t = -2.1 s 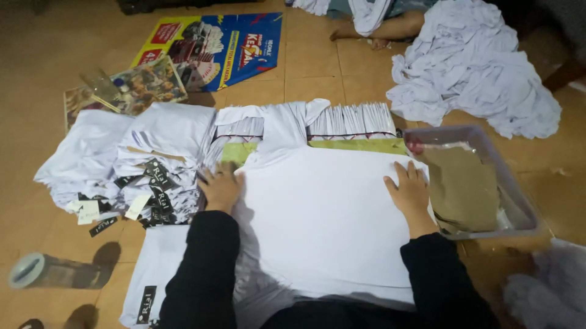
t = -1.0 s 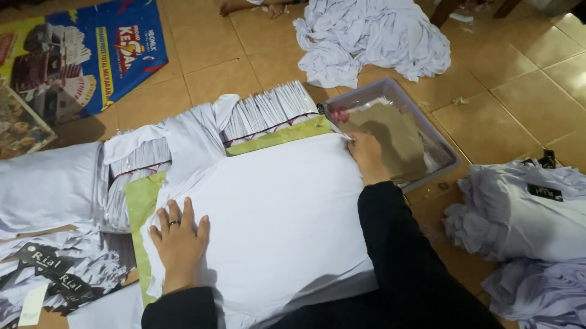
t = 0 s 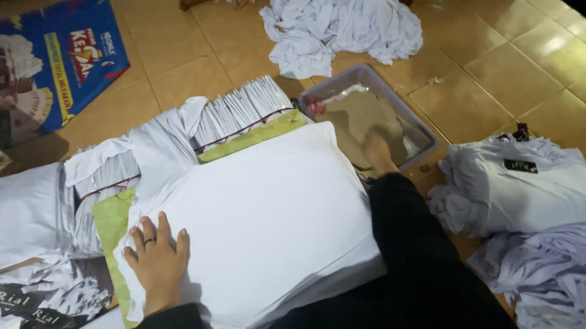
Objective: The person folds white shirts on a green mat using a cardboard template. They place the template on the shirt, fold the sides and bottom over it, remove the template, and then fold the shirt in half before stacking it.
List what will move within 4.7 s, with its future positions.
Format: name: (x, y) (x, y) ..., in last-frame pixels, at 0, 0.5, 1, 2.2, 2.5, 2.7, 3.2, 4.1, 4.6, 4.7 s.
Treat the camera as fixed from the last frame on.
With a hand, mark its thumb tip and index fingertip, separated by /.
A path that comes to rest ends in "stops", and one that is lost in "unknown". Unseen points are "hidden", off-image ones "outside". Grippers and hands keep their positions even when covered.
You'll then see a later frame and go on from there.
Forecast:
white long-sleeved shirt: (256, 224) (256, 224) (256, 224) (218, 257) (268, 263) (269, 263) (263, 201) (284, 217) (279, 219) (279, 219)
brown cardboard template: (364, 128) (363, 132) (405, 138) (250, 248) (171, 298) (166, 307) outside outside stops
left hand: (181, 231)/(161, 215) (181, 231)/(158, 215) (149, 310)/(118, 294) outside outside outside outside outside (195, 283)/(172, 257) (209, 297)/(189, 268)
right hand: (364, 142)/(366, 137) (353, 169)/(353, 165) (422, 120)/(428, 118) (335, 203)/(336, 205) (250, 237)/(247, 229) (246, 240)/(239, 232) (247, 284)/(248, 249) (343, 251)/(321, 248) (358, 212)/(354, 203) (362, 208)/(359, 199)

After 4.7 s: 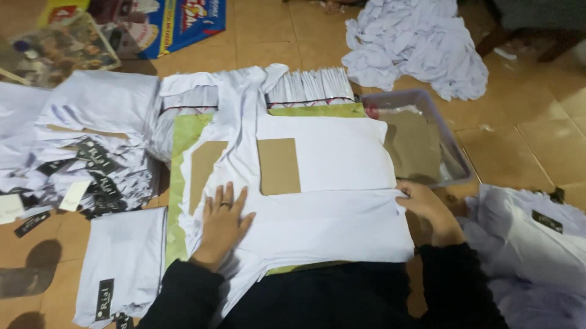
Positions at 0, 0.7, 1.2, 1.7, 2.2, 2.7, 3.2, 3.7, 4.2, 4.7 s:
white long-sleeved shirt: (311, 194) (312, 198) (308, 205) (317, 230) (315, 180) (273, 180) (317, 194) (308, 210) (315, 207) (294, 203)
left hand: (254, 212)/(246, 185) (210, 212)/(198, 209) (198, 213)/(194, 216) (207, 250)/(200, 233) (245, 229)/(224, 203) (234, 228)/(222, 204) (225, 227)/(226, 222) (221, 245)/(233, 236) (221, 242)/(233, 238) (213, 179)/(214, 171)
right hand: (396, 199)/(395, 192) (403, 188)/(405, 182) (418, 194)/(409, 188) (416, 206)/(414, 197) (259, 193)/(259, 179) (283, 99)/(284, 91) (360, 95)/(360, 89) (416, 198)/(402, 200) (365, 217)/(371, 191) (305, 176)/(304, 171)

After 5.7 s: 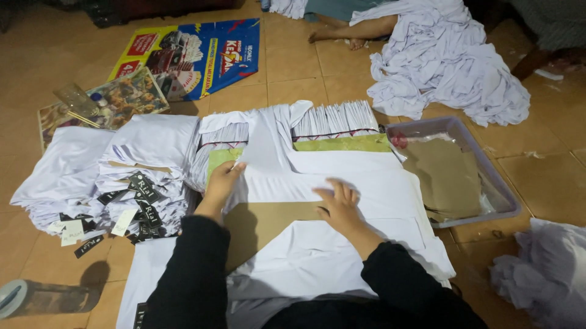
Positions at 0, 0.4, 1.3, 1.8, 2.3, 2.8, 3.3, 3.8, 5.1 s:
white long-sleeved shirt: (307, 228) (308, 235) (320, 237) (303, 239) (302, 235) (320, 245) (322, 243) (327, 238) (336, 240)
left hand: (245, 162)/(245, 164) (241, 247)/(243, 248) (240, 252)/(240, 253) (241, 252)/(238, 247) (240, 253)/(238, 245) (237, 260)/(236, 259) (240, 258)/(237, 257) (240, 255)/(235, 256) (247, 283)/(249, 230)
right hand: (318, 211)/(315, 190) (322, 216)/(314, 206) (412, 219)/(420, 200) (285, 183)/(289, 178) (324, 162)/(319, 158) (491, 258)/(475, 255) (424, 226)/(422, 208) (416, 212)/(417, 199) (444, 233)/(449, 215)

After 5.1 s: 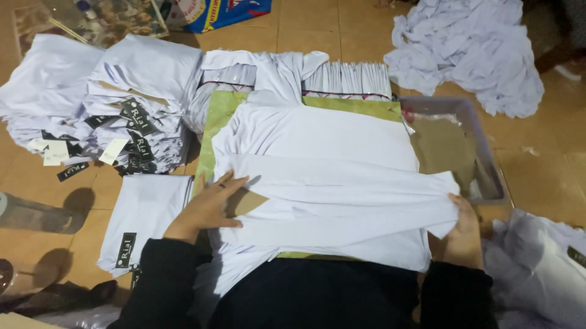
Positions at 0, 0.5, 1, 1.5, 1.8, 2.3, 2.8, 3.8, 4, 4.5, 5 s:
white long-sleeved shirt: (334, 201) (361, 198) (323, 200) (321, 200) (318, 198) (321, 202) (325, 200) (325, 203) (341, 199) (342, 196) (329, 202)
left hand: (243, 229)/(250, 178) (276, 214)/(278, 179) (270, 212)/(272, 188) (285, 195)/(290, 162) (317, 199)/(308, 170) (288, 166)/(282, 160) (283, 165)/(279, 139) (326, 270)/(345, 260) (303, 232)/(307, 210) (245, 182)/(265, 164) (261, 186)/(272, 181)
right hand: (437, 210)/(447, 194) (483, 192)/(471, 181) (310, 186)/(306, 172) (323, 202)/(323, 179) (323, 200)/(325, 176) (359, 166)/(358, 163) (363, 163)/(363, 154) (368, 218)/(363, 203) (380, 209)/(376, 198) (389, 210)/(391, 201) (375, 213)/(372, 202)

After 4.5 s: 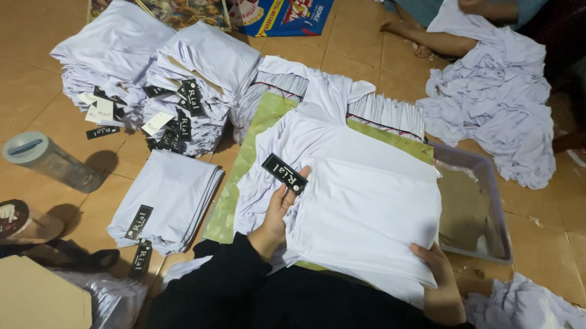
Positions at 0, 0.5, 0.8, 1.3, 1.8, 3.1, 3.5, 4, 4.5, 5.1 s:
white long-sleeved shirt: (366, 219) (350, 222) (347, 219) (299, 205) (181, 171) (177, 191) stops
white long-sleeved shirt: (334, 148) (334, 148) (334, 148) (334, 148) (334, 148) (345, 196) (345, 196) (335, 195) (348, 197) (345, 197)
left hand: (282, 183)/(303, 171) (297, 191)/(306, 189) (298, 203)/(294, 189) (244, 191)/(256, 194) (144, 209)/(147, 206) (268, 197)/(266, 191) (249, 186)/(251, 176) (242, 201)/(240, 184) (302, 194)/(300, 166) (286, 189)/(281, 165)
right hand: (410, 244)/(410, 235) (393, 243)/(390, 232) (393, 241)/(388, 229) (347, 219)/(343, 206) (344, 216)/(330, 204) (282, 148)/(279, 139) (277, 139)/(277, 118) (396, 198)/(402, 182) (426, 249)/(441, 236) (441, 226)/(439, 218)

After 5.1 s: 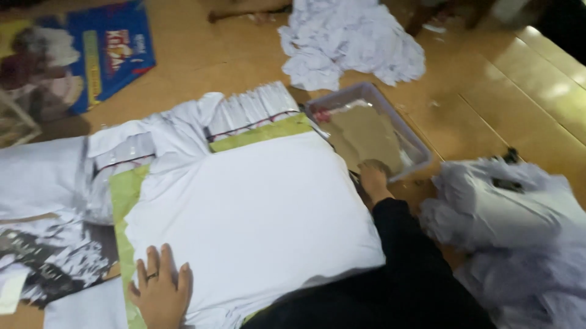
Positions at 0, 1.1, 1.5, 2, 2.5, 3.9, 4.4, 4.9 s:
white long-sleeved shirt: (256, 224) (256, 224) (256, 224) (240, 230) (217, 246) (279, 219) (276, 224) (279, 225)
brown cardboard template: (363, 139) (365, 137) (305, 214) (308, 212) (266, 192) (203, 230) stops
left hand: (185, 266)/(165, 247) (182, 262)/(158, 244) (144, 283)/(114, 271) (162, 314)/(165, 316) (165, 319)/(165, 322) outside outside outside
right hand: (363, 172)/(358, 165) (383, 139)/(383, 124) (285, 208)/(288, 194) (342, 191)/(353, 173) (319, 193)/(313, 188) (249, 315)/(247, 289) (245, 315)/(247, 289) (258, 293)/(255, 284)

